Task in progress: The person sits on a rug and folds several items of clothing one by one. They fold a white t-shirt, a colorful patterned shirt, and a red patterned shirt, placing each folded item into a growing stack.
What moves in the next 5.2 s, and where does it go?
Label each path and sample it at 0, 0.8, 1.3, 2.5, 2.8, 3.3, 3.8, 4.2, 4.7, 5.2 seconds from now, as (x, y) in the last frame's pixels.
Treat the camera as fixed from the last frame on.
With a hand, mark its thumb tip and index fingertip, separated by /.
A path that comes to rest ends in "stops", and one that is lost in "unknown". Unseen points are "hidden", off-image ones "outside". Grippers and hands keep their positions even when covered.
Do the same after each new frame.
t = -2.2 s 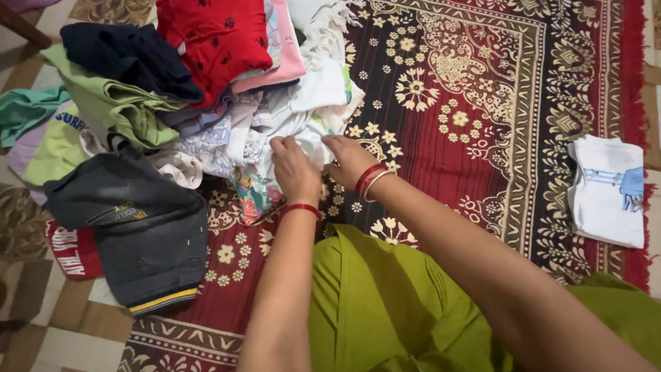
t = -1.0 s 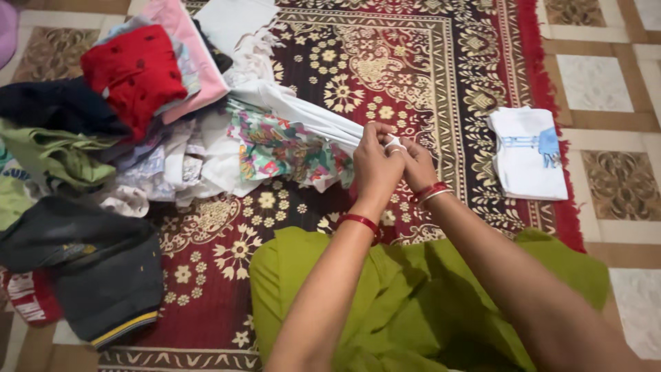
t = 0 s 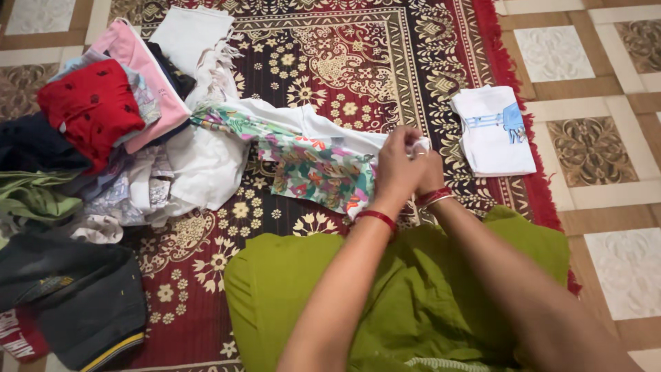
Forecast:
colorful patterned shirt: (318, 160) (318, 146) (396, 174) (379, 176) (358, 165) (385, 179) (363, 179) stops
left hand: (420, 149)/(416, 136) (387, 129)/(377, 135) (402, 164)/(392, 147) (376, 159)/(378, 152) (384, 154)/(382, 151) (369, 156)/(370, 151) (311, 124)/(305, 123) (344, 158)/(331, 142) (347, 161)/(346, 154) (348, 146)/(351, 145)
right hand: (412, 148)/(405, 153) (375, 175)/(387, 128) (430, 150)/(424, 132) (392, 141)/(382, 149) (385, 142)/(366, 148) (429, 132)/(419, 139) (424, 139)/(428, 147) (389, 149)/(384, 146) (394, 184)/(394, 164) (393, 128)/(382, 135)

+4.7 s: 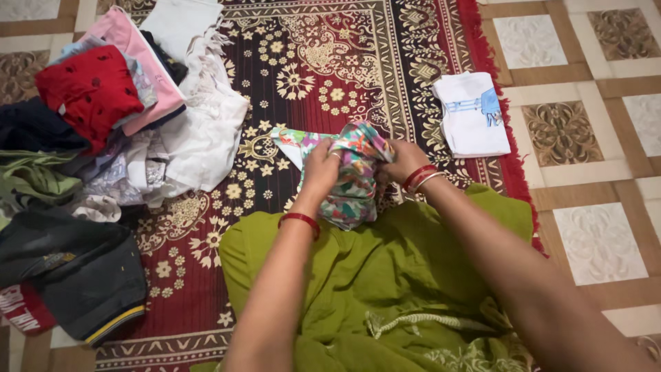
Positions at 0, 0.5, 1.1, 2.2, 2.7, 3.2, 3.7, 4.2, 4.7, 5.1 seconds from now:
colorful patterned shirt: (349, 170) (349, 169) (320, 164) (348, 157) (337, 148) (349, 171) (349, 172) (350, 15) (354, 126) (352, 134)
left hand: (336, 150)/(336, 144) (336, 135)/(339, 134) (363, 144)/(366, 142) (341, 101)/(345, 106) (318, 89)/(322, 92) (322, 157)/(314, 143) (337, 163)/(329, 160) outside (323, 184)/(329, 179) (328, 192)/(325, 189)
right hand: (382, 172)/(382, 153) (380, 117)/(369, 124) (326, 139)/(308, 152) (366, 94)/(374, 81) (379, 133)/(376, 118) (385, 171)/(384, 158) (379, 168)/(375, 164) (424, 19)/(416, 0) (398, 172)/(398, 175) (400, 188)/(396, 186)

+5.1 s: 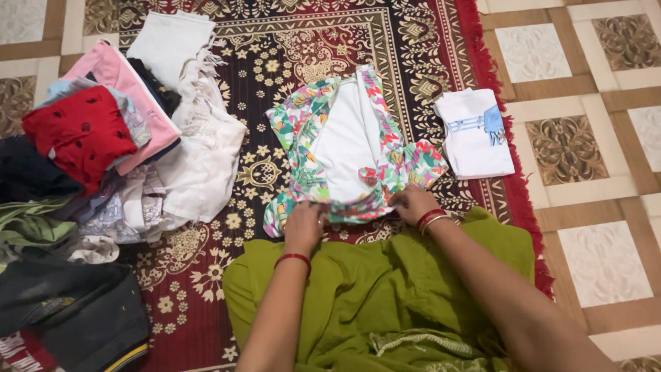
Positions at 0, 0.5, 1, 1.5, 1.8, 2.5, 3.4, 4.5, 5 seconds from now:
colorful patterned shirt: (347, 153) (343, 138) (333, 146) (332, 151) (331, 151) (331, 147) (332, 141) (334, 158) (330, 112)
left hand: (323, 215)/(320, 211) (322, 163)/(323, 156) (339, 187)/(335, 176) (334, 191)/(332, 182) (326, 193)/(322, 183) (333, 185)/(323, 166) (249, 133)/(244, 118) (263, 134)/(261, 120) (273, 69)/(269, 67)
right hand: (398, 206)/(393, 204) (382, 159)/(380, 165) (377, 168)/(371, 165) (379, 149)/(376, 152) (388, 143)/(378, 147) (361, 147)/(355, 133) (416, 109)/(412, 93) (416, 106)/(417, 97) (397, 69)/(387, 48)

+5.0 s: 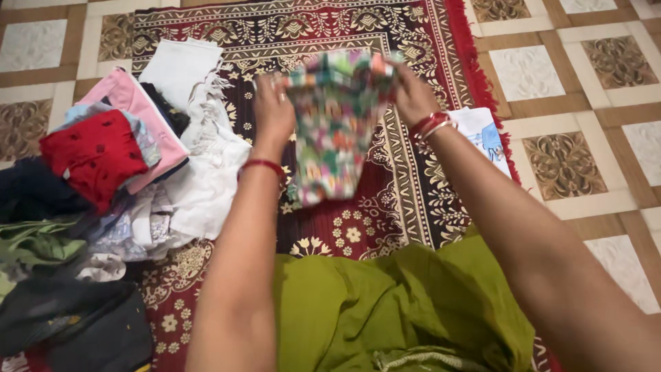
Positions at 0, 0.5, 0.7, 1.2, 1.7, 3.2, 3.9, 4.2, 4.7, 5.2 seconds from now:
colorful patterned shirt: (333, 122) (329, 91) (337, 146) (341, 155) (339, 143) (361, 157) (349, 149) (357, 142) stops
left hand: (279, 81)/(275, 79) (286, 146)/(289, 132) (314, 207)/(316, 202) (342, 217)/(344, 211) (357, 198)/(343, 176) (294, 183)/(279, 172) (297, 183)/(293, 158) (313, 172)/(313, 165) (280, 149)/(277, 146) (277, 167)/(269, 165)
right hand: (396, 81)/(387, 61) (434, 115)/(419, 105) (419, 170)/(412, 172) (408, 200)/(409, 191) (383, 180)/(375, 170) (380, 160)/(378, 151) (329, 176)/(326, 172) (330, 155)/(332, 140) (323, 126)/(316, 110) (298, 176)/(294, 157)

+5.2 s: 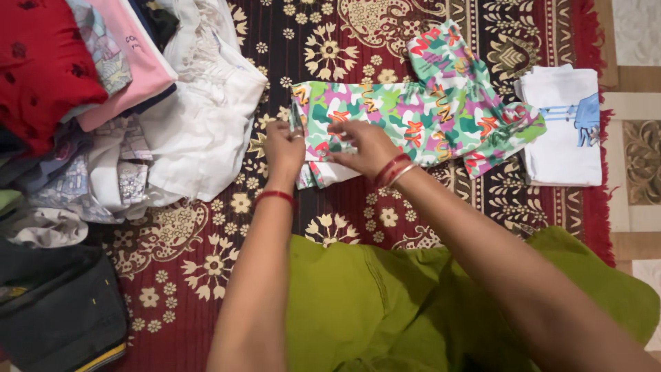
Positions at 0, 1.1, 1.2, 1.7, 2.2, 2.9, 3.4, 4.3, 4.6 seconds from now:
colorful patterned shirt: (415, 122) (417, 126) (417, 126) (417, 125) (416, 126) (415, 128) (401, 129) (390, 160) (394, 160)
left hand: (298, 129)/(287, 125) (306, 154)/(296, 145) (310, 151)/(300, 139) (304, 157)/(285, 152) (304, 157)/(293, 156) (303, 153)/(295, 152) (272, 139)/(264, 134) (399, 149)/(415, 125) (386, 186)/(388, 169)
right hand: (331, 155)/(329, 127) (345, 179)/(332, 152) (339, 186)/(325, 148) (368, 117)/(367, 105) (342, 171)/(326, 147) (373, 179)/(366, 146) (423, 161)/(415, 148) (414, 168)/(407, 154) (451, 148)/(469, 131)

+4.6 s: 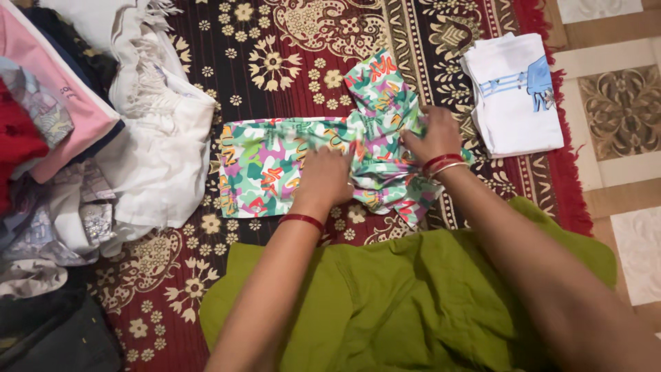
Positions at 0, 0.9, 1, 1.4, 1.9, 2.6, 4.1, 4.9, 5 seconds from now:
colorful patterned shirt: (351, 157) (348, 164) (354, 158) (349, 121) outside (342, 119) (338, 133) (344, 126) (345, 128)
left hand: (345, 184)/(346, 167) (364, 147)/(367, 135) (359, 146)/(360, 135) (292, 99)/(296, 75) outside (313, 205)/(303, 204) (269, 189)/(262, 163) (339, 191)/(339, 177) (318, 172)/(311, 161)
right hand: (406, 135)/(420, 115) (376, 188)/(376, 170) (388, 178)/(390, 158) (419, 82)/(412, 66) outside (414, 190)/(404, 180) (380, 176)/(382, 172) (359, 158)/(363, 154) (357, 150)/(366, 147)

